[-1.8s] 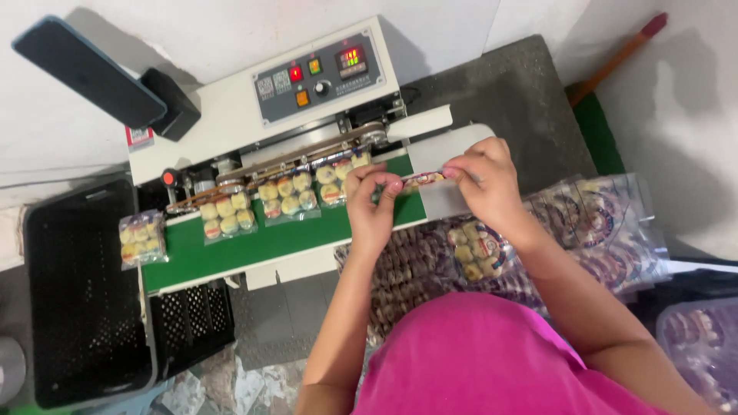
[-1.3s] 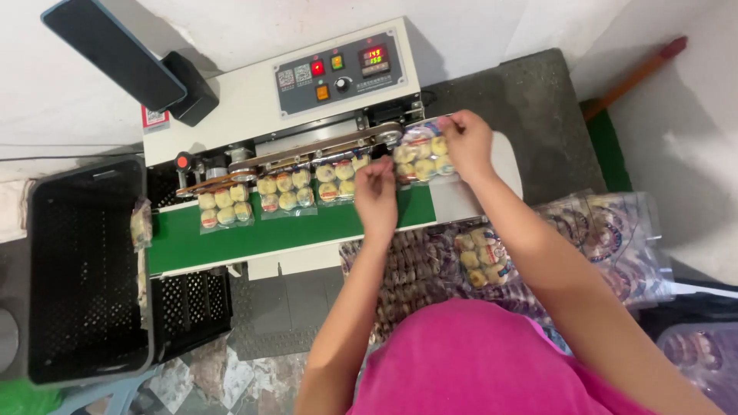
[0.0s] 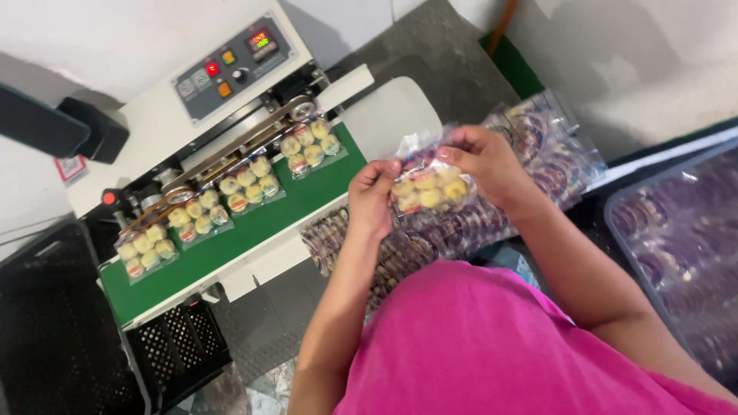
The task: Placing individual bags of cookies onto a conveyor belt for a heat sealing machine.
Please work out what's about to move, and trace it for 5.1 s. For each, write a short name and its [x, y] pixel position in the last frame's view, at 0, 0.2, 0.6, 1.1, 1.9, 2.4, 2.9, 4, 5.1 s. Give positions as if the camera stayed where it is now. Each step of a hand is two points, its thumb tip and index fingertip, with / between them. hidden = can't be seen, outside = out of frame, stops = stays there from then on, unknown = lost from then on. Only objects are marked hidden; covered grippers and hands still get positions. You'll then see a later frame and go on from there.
clear bag of yellow cookies: [429, 182] [406, 174] [374, 159] [354, 124] [250, 169] stops
clear bag of yellow cookies: hidden hidden [437, 187] [437, 187] [437, 187] [442, 183] [423, 185] [349, 117] [258, 176]
clear bag of yellow cookies: hidden hidden hidden hidden hidden hidden hidden [433, 180] [450, 178]
left hand: [396, 164]/[396, 171] [373, 158]/[359, 172] [326, 155]/[329, 146] [327, 130]/[322, 133] [325, 228]/[325, 220] [396, 209]/[405, 205] [400, 168]/[392, 171] [316, 124]/[309, 131] [307, 186]/[307, 186]
right hand: [435, 154]/[440, 145] [426, 149]/[438, 148] [398, 133]/[389, 126] [372, 98]/[375, 99] [424, 133]/[433, 129] [464, 186]/[472, 181] [448, 157]/[451, 161] [356, 77]/[361, 80] [471, 176]/[479, 171]

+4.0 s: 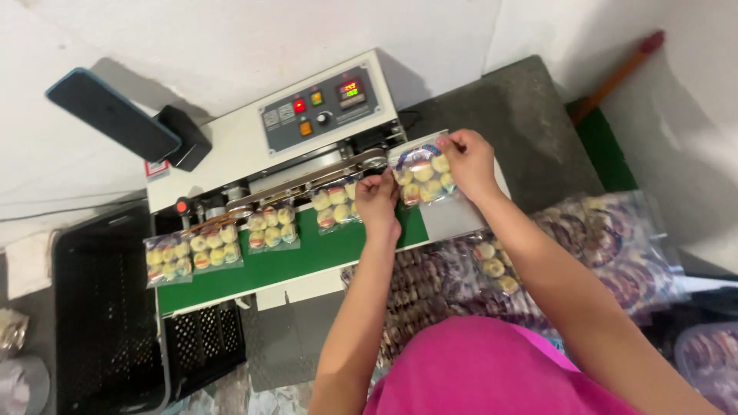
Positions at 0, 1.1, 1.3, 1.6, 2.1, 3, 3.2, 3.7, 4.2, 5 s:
clear bag of yellow cookies: [422, 173] [319, 209] stops
clear bag of yellow cookies: [496, 265] [513, 264] [536, 272] [498, 318] [450, 278] [433, 202] [432, 178] [397, 188] [360, 221] [360, 221]
bunch of cookie bags: hidden hidden hidden hidden hidden hidden hidden [405, 333] [390, 344] [389, 368]
left hand: [389, 176]/[380, 181] [367, 241]/[367, 242] [433, 269]/[437, 270] [484, 279]/[482, 272] [423, 247]/[403, 260] [405, 190]/[397, 192] [394, 177]/[383, 181] [328, 314]/[326, 314] [384, 382]/[353, 326] [401, 395]/[347, 356]
right hand: [441, 142]/[446, 145] [537, 265]/[546, 261] [546, 270]/[556, 269] [513, 282]/[521, 268] [480, 238]/[491, 235] [463, 176]/[466, 178] [456, 144]/[458, 146] [431, 147]/[435, 152] [411, 366]/[419, 329] [387, 365]/[396, 364]

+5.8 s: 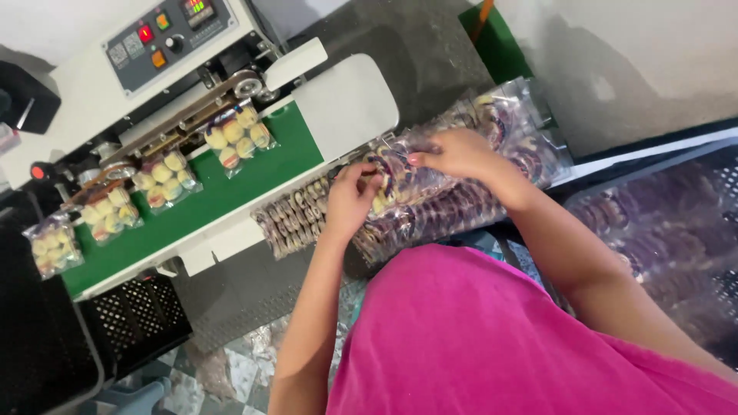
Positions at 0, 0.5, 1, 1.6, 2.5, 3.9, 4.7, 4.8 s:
bunch of cookie bags: [398, 173] [418, 159] stops
clear bag of yellow cookies: hidden [494, 107] [474, 120] [303, 187] [237, 144] [106, 181] stops
clear bag of yellow cookies: hidden hidden [374, 185] [374, 185] [374, 185] [363, 181] [304, 176] [291, 176]
left hand: [382, 180]/[375, 170] [370, 192]/[368, 183] [343, 200]/[348, 192] [342, 156]/[345, 152] [255, 157]/[244, 142] [228, 161]/[224, 167] [269, 160]/[258, 175] [256, 157]/[246, 168]
right hand: [408, 157]/[435, 158] [498, 118]/[510, 117] [503, 110]/[501, 113] [358, 142]/[367, 91] [298, 140]/[285, 121] [374, 163]/[381, 145] [329, 136]/[340, 138] [317, 134]/[331, 130]

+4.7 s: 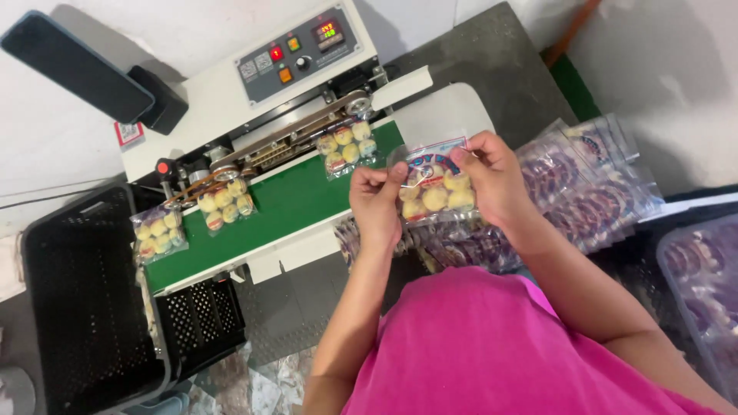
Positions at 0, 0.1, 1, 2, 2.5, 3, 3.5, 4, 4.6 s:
clear bag of yellow cookies: [435, 184] [428, 182] [407, 195] [398, 137] [388, 111] [290, 175] stops
clear bag of yellow cookies: hidden hidden hidden [469, 194] [469, 194] [469, 194] [486, 196] [458, 205] [411, 183]
left hand: [399, 167]/[385, 181] [391, 163]/[378, 173] [393, 172]/[398, 178] [380, 148]/[376, 145] [364, 132]/[355, 134] [343, 168]/[342, 172] [342, 180]/[343, 176] [426, 183]/[416, 189] [383, 184]/[380, 167]
right hand: [456, 150]/[465, 153] [449, 146]/[464, 143] [410, 176]/[409, 178] [429, 127]/[430, 123] [410, 83]/[410, 88] [448, 134]/[453, 131] [495, 214]/[505, 210] [485, 170]/[499, 166] [437, 182]/[432, 162]

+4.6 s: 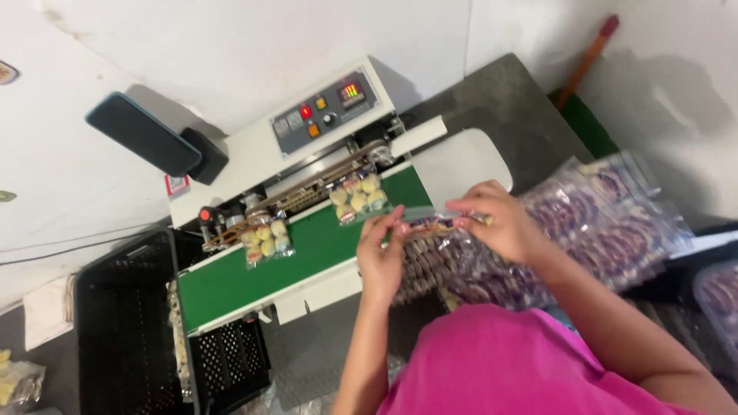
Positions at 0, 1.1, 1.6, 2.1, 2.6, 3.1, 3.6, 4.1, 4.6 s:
clear bag of yellow cookies: [429, 225] [394, 166] [390, 184] stops
clear bag of yellow cookies: hidden [504, 234] [504, 234] [518, 237] [505, 261] [482, 239] [421, 198] [424, 158] [376, 162]
left hand: [403, 225]/[400, 210] [373, 209]/[372, 211] [374, 217]/[374, 218] [365, 225]/[364, 227] [473, 235]/[470, 231] [431, 217]/[430, 214] [402, 212]/[400, 198] [400, 165]/[390, 173] [366, 204]/[366, 208]
right hand: [454, 223]/[449, 203] [410, 133]/[415, 136] [538, 258]/[553, 234] [536, 248]/[546, 246] [525, 228]/[535, 228] [494, 211]/[514, 209] [448, 205]/[445, 187] [446, 136]/[448, 139] [413, 136]/[421, 134]

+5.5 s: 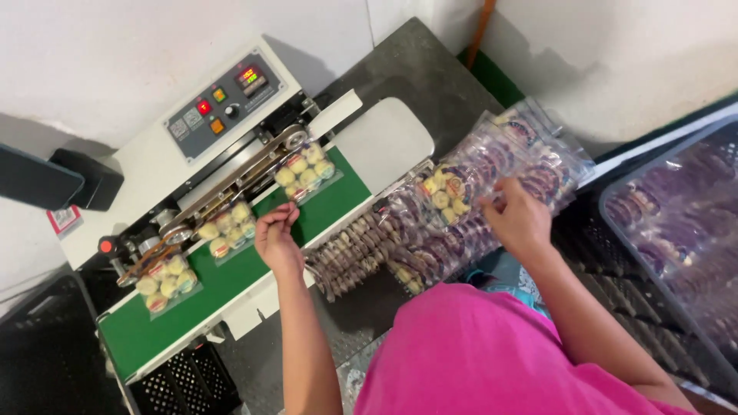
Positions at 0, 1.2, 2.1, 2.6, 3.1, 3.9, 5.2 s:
clear bag of yellow cookies: [447, 193] [399, 224] [338, 196] [330, 181] [332, 138] [314, 158] [314, 158]
clear bag of yellow cookies: hidden [450, 181] [450, 181] [450, 181] [450, 181] [450, 181] [368, 189]
left hand: [281, 217]/[283, 216] [358, 212]/[350, 221] [296, 200]/[299, 188] [307, 185]/[303, 183] [305, 163]/[297, 165] [293, 205]/[295, 207] [344, 191]/[340, 187]
right hand: [480, 199]/[495, 184] [398, 206]/[403, 199] [354, 168]/[366, 163] [352, 160]/[351, 157] [342, 101]/[342, 104] [485, 192]/[502, 177] [387, 169]/[383, 162]

